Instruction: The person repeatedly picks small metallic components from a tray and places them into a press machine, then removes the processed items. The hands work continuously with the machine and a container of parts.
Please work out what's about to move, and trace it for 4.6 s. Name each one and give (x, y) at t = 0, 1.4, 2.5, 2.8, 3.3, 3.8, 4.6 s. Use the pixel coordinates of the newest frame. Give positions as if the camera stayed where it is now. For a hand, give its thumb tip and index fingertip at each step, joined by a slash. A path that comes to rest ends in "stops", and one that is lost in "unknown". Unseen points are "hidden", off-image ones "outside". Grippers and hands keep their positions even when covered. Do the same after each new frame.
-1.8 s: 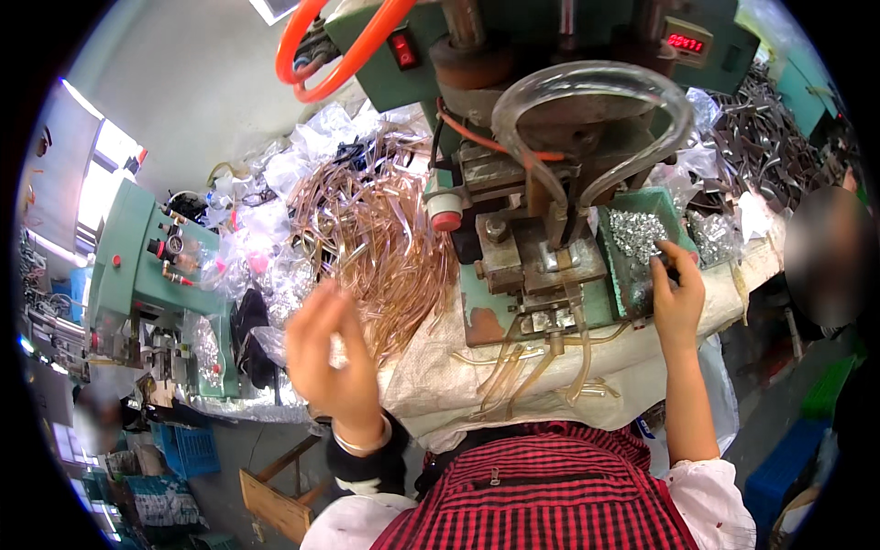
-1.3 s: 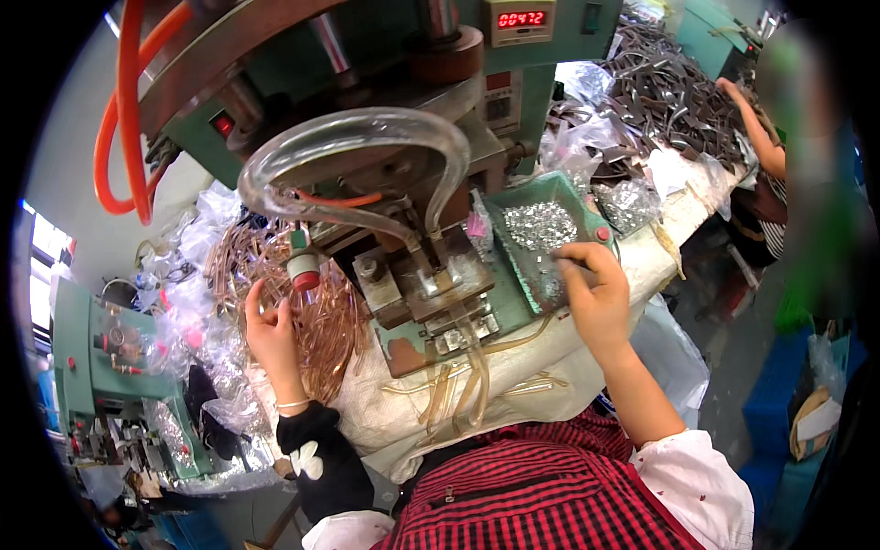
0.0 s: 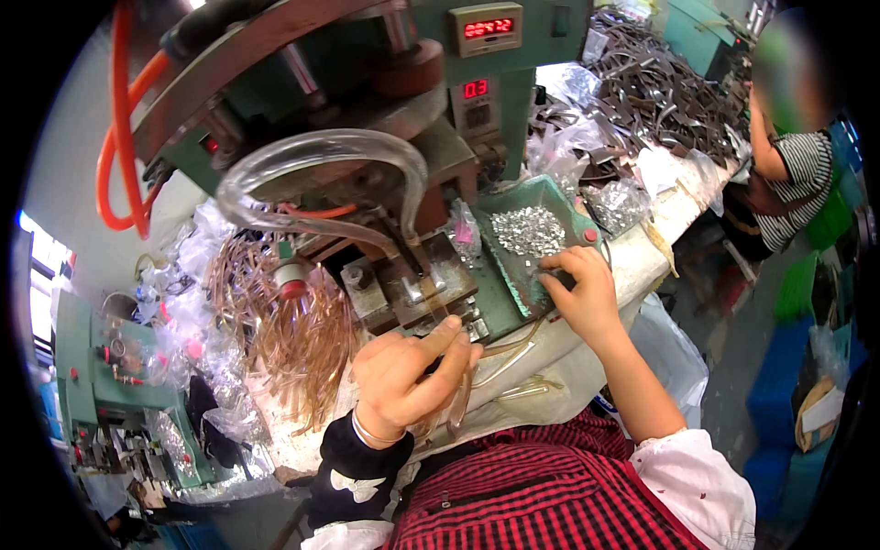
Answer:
translucent amber plastic strip: (465, 378) (463, 360) hidden hidden hidden hidden hidden
translucent amber plastic strip: hidden (309, 326) (451, 345) (465, 364) (465, 364) (465, 364) hidden
left hand: (464, 343)/(467, 342) (283, 329)/(285, 320) (470, 357)/(468, 352) (303, 392)/(300, 386) (296, 312)/(282, 289) (291, 346)/(282, 335) (463, 346)/(468, 345)
right hand: (546, 279)/(548, 266) (448, 260)/(455, 216) (539, 267)/(542, 260) (552, 257)/(557, 251) (568, 260)/(567, 252) (440, 262)/(458, 218) (581, 228)/(577, 204)

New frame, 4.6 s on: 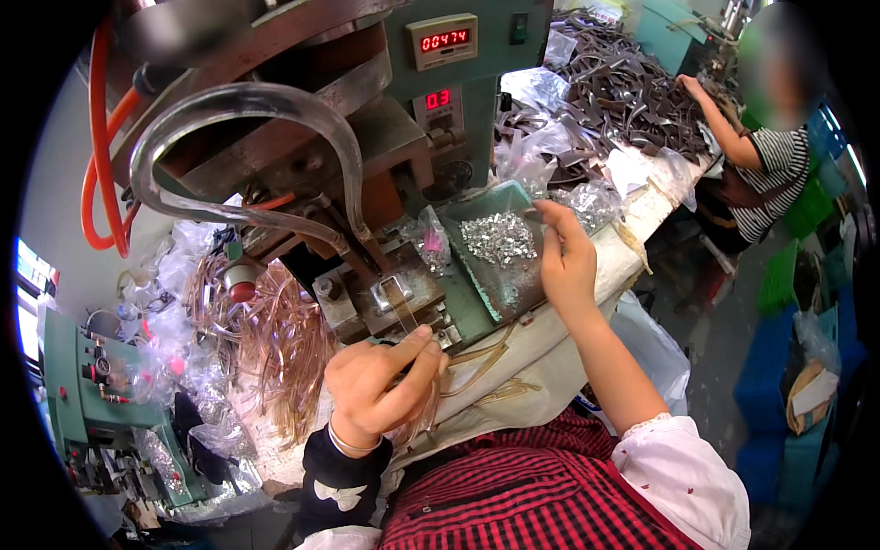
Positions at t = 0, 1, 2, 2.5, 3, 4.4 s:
small black block: hidden hidden hidden hidden (387, 384) (290, 374)
translucent amber plastic strip: (424, 355) (456, 361) hidden hidden hidden hidden
translucent amber plastic strip: hidden hidden hidden (434, 371) (451, 357) hidden
left hand: (433, 350)/(437, 349) (259, 382)/(255, 374) (260, 321)/(259, 317) (436, 343)/(432, 343) (417, 397)/(414, 389) (257, 354)/(270, 340)
right hand: (547, 231)/(542, 208) (472, 268)/(472, 251) (405, 295)/(408, 239) (540, 233)/(534, 219) (532, 266)/(537, 262) (396, 280)/(402, 238)

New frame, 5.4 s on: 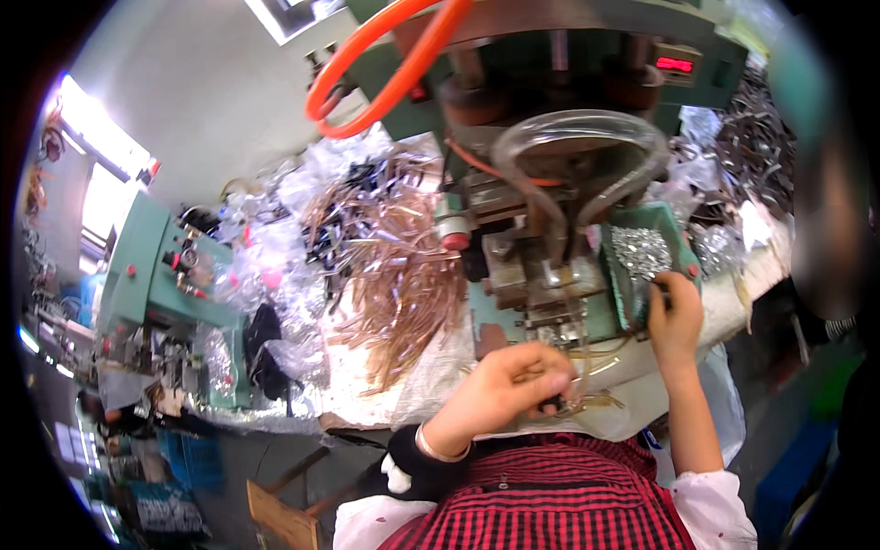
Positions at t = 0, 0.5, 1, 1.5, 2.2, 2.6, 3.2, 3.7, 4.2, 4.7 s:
small black block: (550, 403) (469, 342) (411, 297) hidden hidden hidden hidden (412, 320) hidden hidden
translucent amber plastic strip: hidden hidden hidden hidden hidden hidden hidden (331, 327) (580, 356) (580, 347)
left hand: (564, 375)/(569, 375) (416, 263)/(415, 260) (401, 271)/(405, 270) (480, 299)/(478, 287) (575, 320)/(586, 315) (382, 317)/(375, 310) (401, 269)/(389, 247) (396, 297)/(394, 288) (583, 325)/(588, 325) outside
right hand: (656, 288)/(660, 281) (655, 280)/(654, 266) (581, 254)/(590, 227) (585, 295)/(590, 241) (655, 292)/(657, 287) (663, 275)/(663, 270) (652, 289)/(652, 272) (563, 261)/(571, 221) (680, 262)/(685, 242) (649, 286)/(652, 278)

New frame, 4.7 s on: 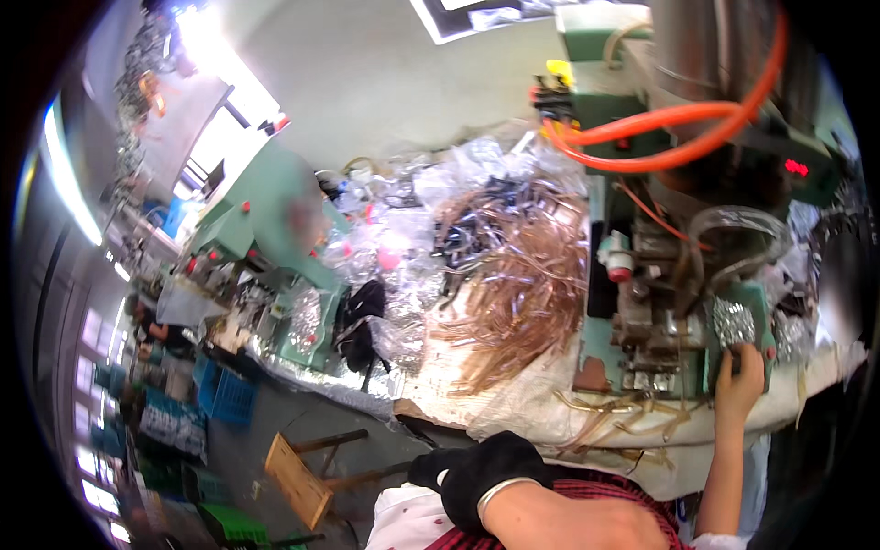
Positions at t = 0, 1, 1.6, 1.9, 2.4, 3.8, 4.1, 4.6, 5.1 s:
small black block: hidden hidden (633, 356) hidden hidden hidden (614, 284) hidden hidden
translucent amber plastic strip: hidden hidden (643, 331) (635, 337) (665, 398) (662, 397) hidden hidden hidden
translucent amber plastic strip: hidden hidden hidden hidden hidden (554, 290) (648, 272) (675, 398) (676, 397)
left hand: outside (522, 308)/(526, 297) (635, 356)/(631, 342) (630, 326)/(629, 325) (677, 372)/(687, 372) (542, 299)/(546, 291) (612, 273)/(607, 266) (679, 377)/(684, 376) (677, 382)/(685, 378)
right hand: (730, 358)/(735, 351) (686, 314)/(705, 284) (687, 340)/(697, 295) (707, 336)/(700, 288) (746, 368)/(752, 357) (688, 312)/(700, 292) (682, 321)/(697, 287) (743, 347)/(749, 331) (725, 366)/(731, 359)

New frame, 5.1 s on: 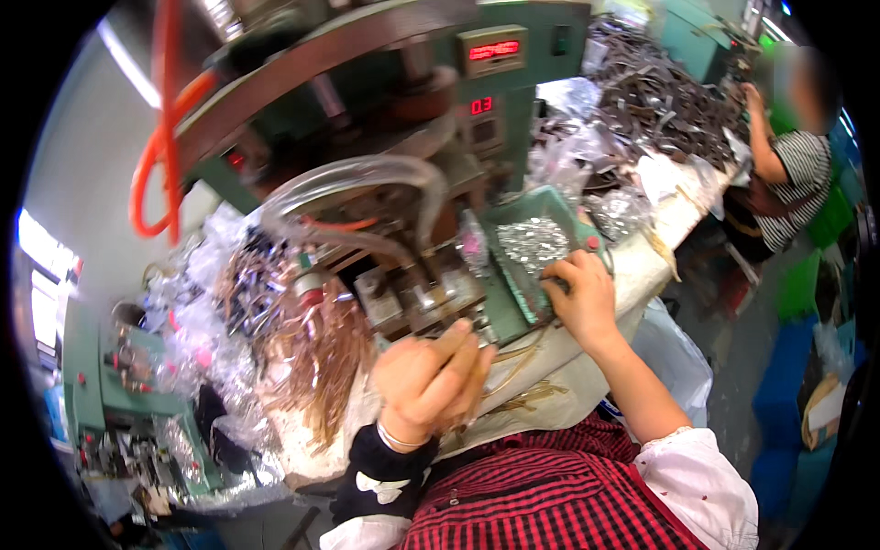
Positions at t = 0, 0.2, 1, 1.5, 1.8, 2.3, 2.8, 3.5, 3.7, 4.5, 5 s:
small black block: hidden hidden (316, 332) (331, 358) (328, 313) (349, 394) (363, 435) hidden hidden (461, 356) (461, 345)
translucent amber plastic strip: hidden hidden hidden (245, 386) (331, 298) (475, 373) (478, 366) (478, 366) (478, 366) hidden hidden
left hand: (480, 346)/(480, 343) (420, 378)/(421, 366) (304, 306)/(310, 307) (299, 339)/(301, 334) (315, 305)/(308, 301) (477, 336)/(479, 339) (388, 428)/(377, 414) (354, 364)/(347, 362) (345, 364)/(338, 364) (479, 394)/(477, 394) (481, 380)/(478, 386)
right hand: (553, 284)/(555, 274) (563, 264)/(566, 262) (546, 272)/(541, 258) (445, 279)/(454, 235) (450, 293)/(452, 239) (575, 253)/(576, 226) (561, 267)/(564, 262) (518, 279)/(511, 257) (454, 270)/(461, 233) (553, 287)/(547, 275) (557, 264)/(558, 257)

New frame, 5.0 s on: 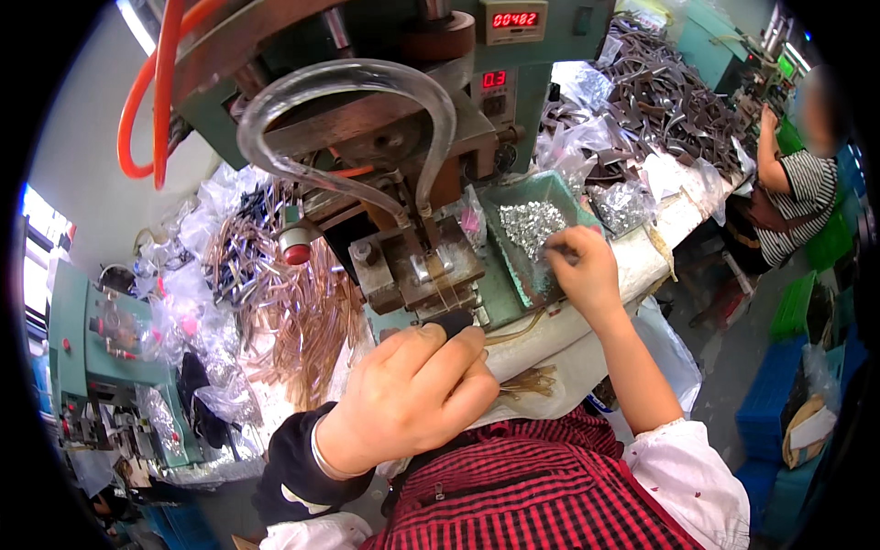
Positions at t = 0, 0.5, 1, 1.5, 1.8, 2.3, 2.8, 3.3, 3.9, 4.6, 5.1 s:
small black block: (450, 323) (235, 394) (271, 376) (298, 364) hidden hidden hidden hidden hidden hidden hidden
translucent amber plastic strip: (451, 302) (468, 339) (468, 339) (468, 339) hidden hidden hidden hidden hidden hidden hidden
translucent amber plastic strip: hidden hidden hidden hidden (383, 342) (466, 350) (480, 345) (480, 345) hidden hidden hidden
left hand: (468, 362)/(465, 368) (293, 392)/(283, 385) (295, 334)/(291, 329) (316, 351)/(293, 326) (371, 342)/(366, 329) (461, 300)/(467, 299) (422, 396)/(406, 376) (307, 366)/(303, 364) (302, 348)/(298, 347) (447, 299)/(455, 295) (447, 333)/(443, 310)
right hand: (552, 250)/(554, 242) (552, 251)/(556, 245) (553, 262)/(548, 247) (433, 253)/(444, 208) (492, 271)/(486, 233) (567, 247)/(564, 237) (547, 250)/(550, 246) (548, 259)/(544, 248) (427, 253)/(441, 213) (551, 239)/(550, 221) (545, 271)/(548, 263)

